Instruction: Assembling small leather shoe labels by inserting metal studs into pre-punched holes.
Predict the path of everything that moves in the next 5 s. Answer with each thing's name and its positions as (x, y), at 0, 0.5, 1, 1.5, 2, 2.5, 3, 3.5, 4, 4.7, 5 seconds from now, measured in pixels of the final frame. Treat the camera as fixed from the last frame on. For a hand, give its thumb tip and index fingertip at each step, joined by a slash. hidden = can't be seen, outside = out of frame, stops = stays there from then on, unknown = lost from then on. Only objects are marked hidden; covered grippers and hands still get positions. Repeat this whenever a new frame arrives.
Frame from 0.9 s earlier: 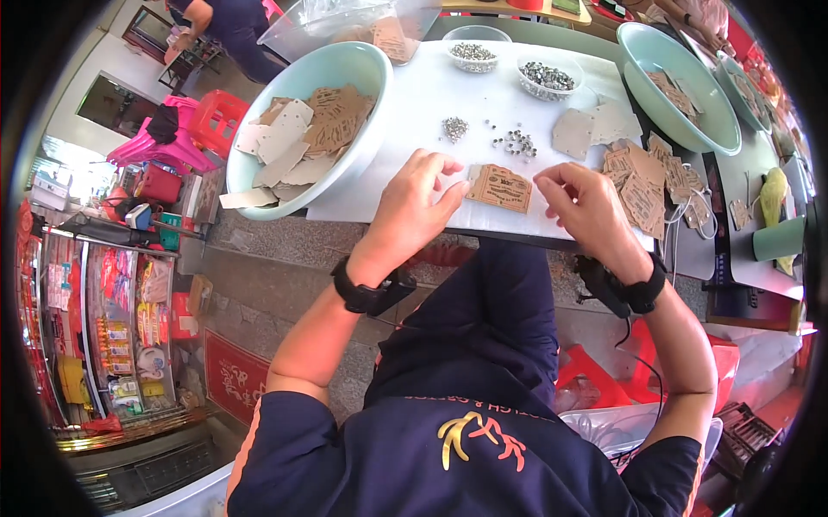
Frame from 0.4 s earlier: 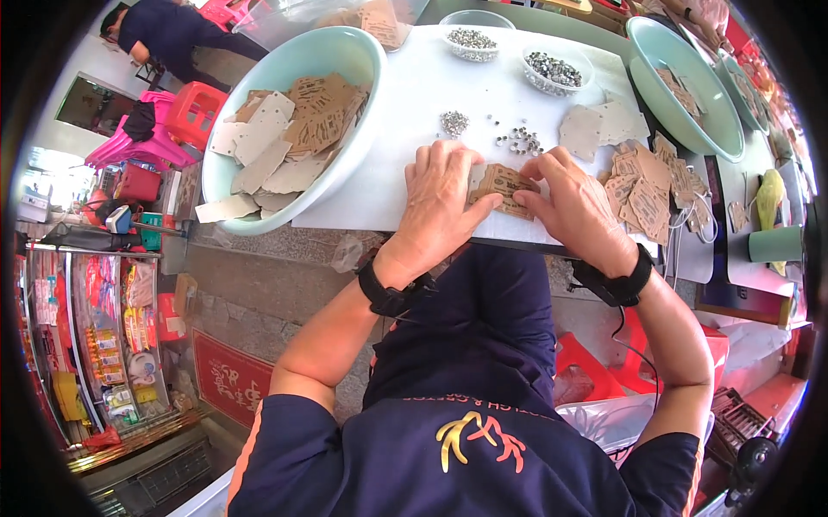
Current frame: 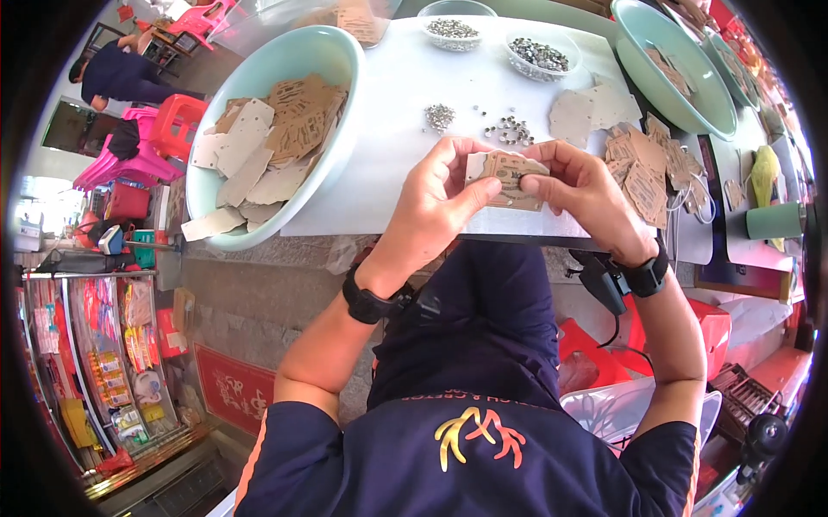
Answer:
brown printed leather label with pale backing: (507, 180) (536, 181) (542, 190) (534, 192) (530, 188) (521, 187) (489, 208) (420, 215) (418, 212) (506, 208) (531, 218)
left hand: (501, 183)/(491, 156) (498, 161)/(517, 155) (506, 167)/(526, 162) (501, 171)/(520, 163) (492, 174)/(510, 160) (495, 173)/(505, 153) (464, 197)/(472, 181) (387, 206)/(397, 194) (390, 205)/(401, 192) (481, 190)/(490, 172) (516, 201)/(523, 172)
right hand: (525, 182)/(523, 164) (571, 180)/(549, 159) (574, 193)/(570, 156) (560, 195)/(570, 161) (552, 194)/(561, 165) (540, 195)/(551, 160) (514, 205)/(510, 212) (460, 126)/(463, 124) (429, 122)/(437, 119) (515, 164)/(498, 162) (540, 182)/(513, 154)

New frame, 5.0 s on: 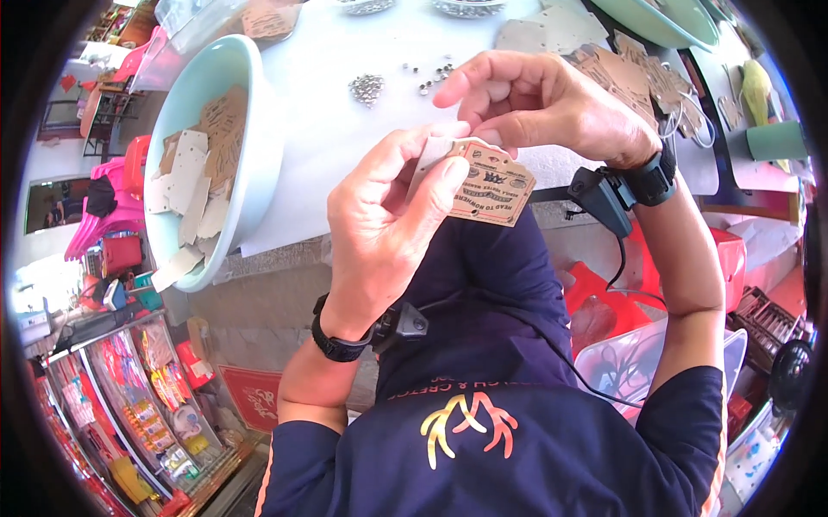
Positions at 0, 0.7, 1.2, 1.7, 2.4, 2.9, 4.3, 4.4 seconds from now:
brown printed leather label with pale backing: (483, 182) (497, 185) (487, 169) (498, 183) (497, 186) (498, 180) (490, 164) (490, 163)
left hand: (456, 166)/(461, 127) (478, 166)/(476, 124) (470, 158)/(459, 131) (479, 171)/(468, 149) (475, 171)/(462, 151) (474, 162)/(468, 137) (462, 151)/(448, 121) (462, 152)/(447, 122)
right hand: (485, 134)/(447, 108) (496, 157)/(433, 61) (498, 125)/(450, 61) (501, 142)/(449, 111) (496, 145)/(449, 104) (494, 136)/(467, 129) (477, 127)/(464, 138) (477, 127)/(464, 139)

